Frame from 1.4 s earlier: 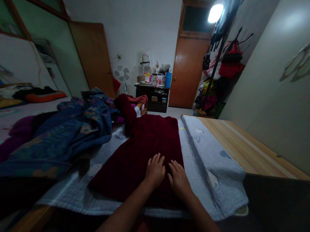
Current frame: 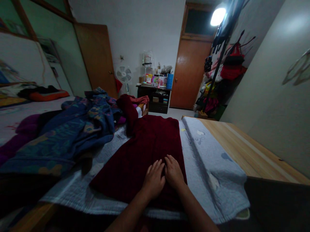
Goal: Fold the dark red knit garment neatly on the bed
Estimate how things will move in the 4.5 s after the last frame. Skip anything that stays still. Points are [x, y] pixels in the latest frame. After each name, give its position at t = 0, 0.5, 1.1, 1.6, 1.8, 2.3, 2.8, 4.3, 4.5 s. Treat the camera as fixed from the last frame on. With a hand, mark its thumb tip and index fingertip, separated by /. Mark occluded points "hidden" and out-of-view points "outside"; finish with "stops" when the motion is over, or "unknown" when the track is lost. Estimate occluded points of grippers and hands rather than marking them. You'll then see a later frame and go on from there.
left hand: [162, 177]/[164, 164] [161, 177]/[163, 164] [154, 172]/[155, 162] [149, 169]/[149, 160] [149, 169]/[150, 160] unknown
right hand: [168, 166]/[165, 158] [168, 166]/[165, 158] [168, 166]/[165, 157] [168, 166]/[165, 157] [167, 166]/[164, 157] [160, 158]/[161, 150] [159, 159]/[161, 150] [163, 144]/[163, 147] [163, 144]/[164, 147]

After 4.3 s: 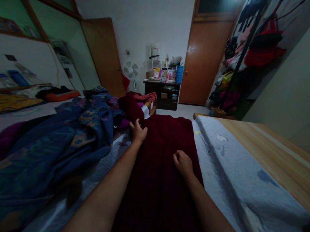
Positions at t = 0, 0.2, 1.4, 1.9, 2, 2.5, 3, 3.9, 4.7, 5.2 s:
dark red knit garment: [162, 160] [162, 159] [162, 162] [161, 158] [162, 156] [165, 156] [165, 153] [166, 152] [166, 162] [162, 172]
left hand: [145, 128]/[139, 119] [150, 129]/[145, 120] [144, 157]/[143, 149] [142, 148]/[140, 143] [143, 146]/[141, 141] [147, 143]/[149, 141] [150, 142]/[152, 140] [152, 142]/[154, 140] [148, 148]/[150, 144] [116, 182]/[123, 176]
right hand: [175, 155]/[175, 158] [175, 154]/[175, 158] [164, 152]/[168, 136] [167, 132]/[165, 130] [181, 123]/[182, 120] [197, 133]/[205, 128] [161, 118]/[161, 117] [159, 120]/[158, 120] [180, 162]/[179, 152] [164, 203]/[165, 182]

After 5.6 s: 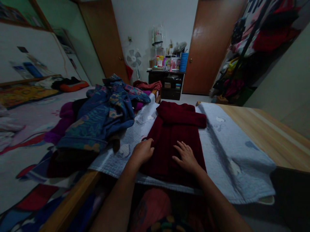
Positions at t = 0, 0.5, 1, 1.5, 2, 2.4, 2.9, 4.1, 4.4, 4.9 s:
dark red knit garment: [172, 140] [176, 139] [176, 138] [175, 139] [176, 138] stops
left hand: [152, 148]/[154, 143] [169, 159]/[170, 150] [169, 161]/[172, 151] [169, 162]/[171, 149] [173, 165]/[174, 153] [167, 139]/[164, 132] [170, 143]/[169, 136] [169, 148]/[173, 138] [169, 148]/[174, 139] [172, 150]/[175, 144]
right hand: [173, 157]/[174, 147] [175, 157]/[174, 147] [175, 138]/[172, 136] [165, 124]/[165, 126] [175, 126]/[174, 123] [176, 129]/[175, 125] [174, 141]/[175, 132] [186, 156]/[184, 150] [186, 158]/[185, 151] [181, 165]/[176, 158]

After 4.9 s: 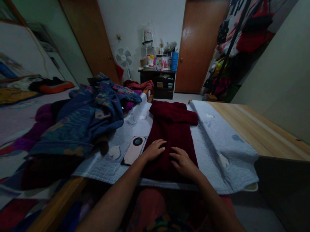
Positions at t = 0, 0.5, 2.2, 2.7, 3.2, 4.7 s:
dark red knit garment: [170, 137] [170, 138] [169, 135] [173, 132] [171, 129] [174, 128]
left hand: [164, 148]/[167, 142] [169, 151]/[168, 141] [168, 137]/[169, 135] [154, 110]/[153, 110] [150, 109]/[150, 107] [167, 112]/[167, 110]
right hand: [173, 162]/[168, 156] [172, 172]/[168, 168] [171, 133]/[169, 130] [180, 110]/[178, 110] [181, 111]/[181, 108] [180, 105]/[181, 104]

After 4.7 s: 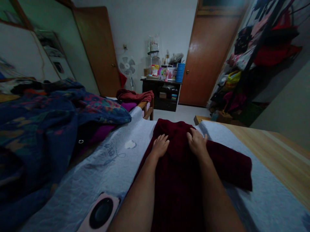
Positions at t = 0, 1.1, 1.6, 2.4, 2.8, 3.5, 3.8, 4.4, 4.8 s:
left hand: [168, 141]/[168, 136] [169, 142]/[164, 133] [167, 140]/[164, 135] [168, 141]/[166, 137] [167, 141]/[162, 134] [167, 141]/[164, 135] [167, 141]/[162, 134] [163, 140]/[160, 135] [154, 139]/[154, 141]
right hand: [189, 133]/[189, 130] [178, 133]/[180, 137] [189, 144]/[189, 145] [168, 131]/[173, 131] [173, 129]/[174, 128] [172, 132]/[173, 132] [177, 131]/[178, 130] [162, 132]/[161, 129] [164, 133]/[164, 128]

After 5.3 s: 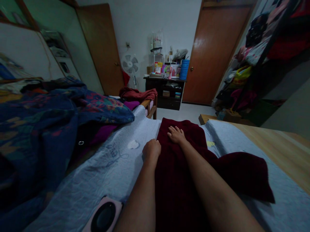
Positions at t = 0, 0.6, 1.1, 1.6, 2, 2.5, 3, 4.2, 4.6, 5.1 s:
dark red knit garment: [181, 171] [180, 170] [179, 169] [175, 170] [173, 169] [177, 171] [174, 170] [179, 177] [178, 177] [178, 188]
left hand: [157, 141]/[157, 143] [156, 143]/[156, 141] [165, 138]/[165, 132] [167, 131]/[168, 125] [168, 134]/[167, 127] [167, 146]/[165, 138] [167, 133]/[167, 126] [167, 171]/[166, 156] unknown

